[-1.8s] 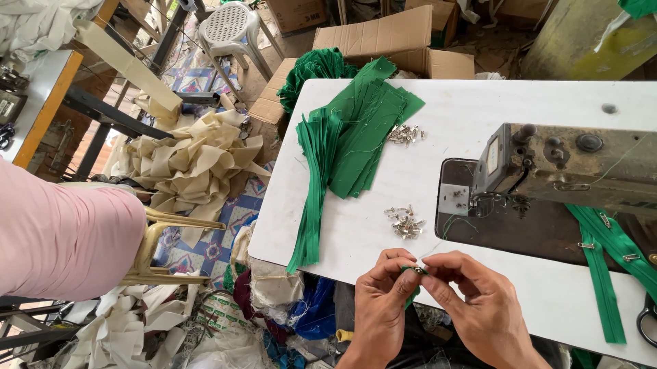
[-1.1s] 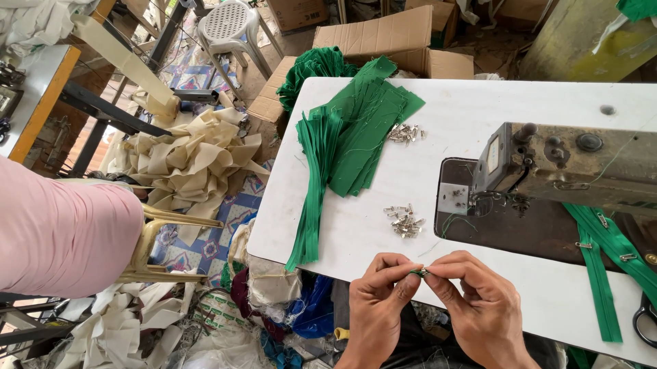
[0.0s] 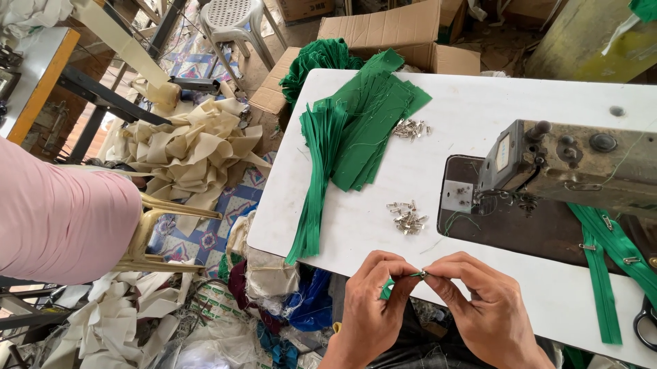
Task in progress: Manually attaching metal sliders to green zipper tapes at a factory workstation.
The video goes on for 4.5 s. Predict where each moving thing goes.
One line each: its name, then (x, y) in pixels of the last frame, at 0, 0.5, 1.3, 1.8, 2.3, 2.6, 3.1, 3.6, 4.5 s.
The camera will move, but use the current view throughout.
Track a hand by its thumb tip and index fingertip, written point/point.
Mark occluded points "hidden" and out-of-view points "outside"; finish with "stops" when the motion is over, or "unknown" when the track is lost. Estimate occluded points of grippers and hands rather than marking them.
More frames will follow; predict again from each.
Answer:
green zipper tape: (389, 288) (391, 291) (389, 293) (407, 295) (406, 297) (406, 298) (407, 300) (411, 303) (414, 299)
metal zipper slider: (423, 274) (424, 277) (425, 279) (422, 280) (419, 285) (418, 287) (417, 286) (420, 288) (427, 278)
left hand: (415, 274)/(416, 271) (418, 277)/(417, 274) (417, 279)/(420, 278) (406, 281)/(411, 277) (407, 284)/(410, 282) (407, 285)/(409, 284) (406, 287)/(409, 281) (411, 289)/(414, 280) (422, 284)/(424, 271)
right hand: (431, 278)/(427, 275) (433, 282)/(434, 282) (433, 284)/(436, 287) (429, 288)/(429, 285) (426, 290)/(430, 289) (423, 295)/(426, 289) (421, 295)/(426, 291) (423, 290)/(431, 296) (432, 284)/(438, 289)

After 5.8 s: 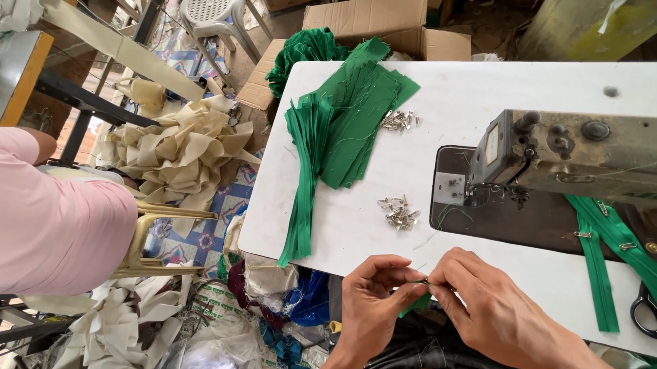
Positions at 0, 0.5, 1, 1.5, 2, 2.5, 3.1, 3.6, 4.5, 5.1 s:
green zipper tape: (417, 301) (416, 299) (410, 300) (426, 304) (426, 304) (420, 304) (432, 297) (440, 286) (412, 291) (426, 292)
left hand: (423, 287)/(410, 264) (426, 288)/(408, 269) (431, 289)/(415, 273) (425, 286)/(406, 266) (430, 294)/(405, 260) (422, 283)/(403, 274) (431, 287)/(427, 268) (435, 281)/(438, 276) (437, 291)/(436, 276) (440, 290)/(440, 281)
right hand: (430, 288)/(438, 292) (433, 288)/(437, 297) (444, 287)/(439, 287) (434, 288)/(425, 273) (439, 284)/(432, 281) (435, 291)/(433, 290) (442, 286)/(439, 280) (445, 286)/(450, 291) (443, 292)/(440, 287) (445, 289)/(444, 295)

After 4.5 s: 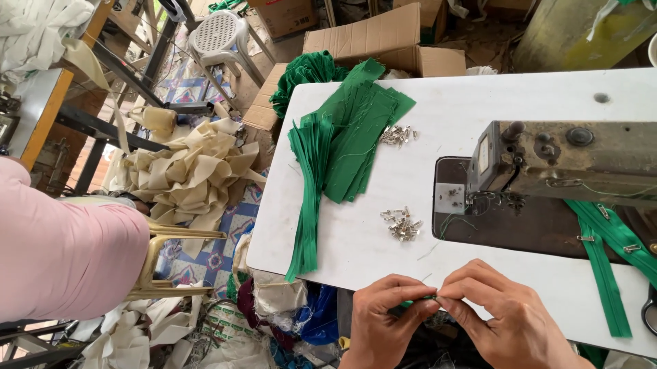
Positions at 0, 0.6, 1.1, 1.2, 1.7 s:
green zipper tape: (413, 302) (427, 303) (436, 309) (438, 309) (445, 310)

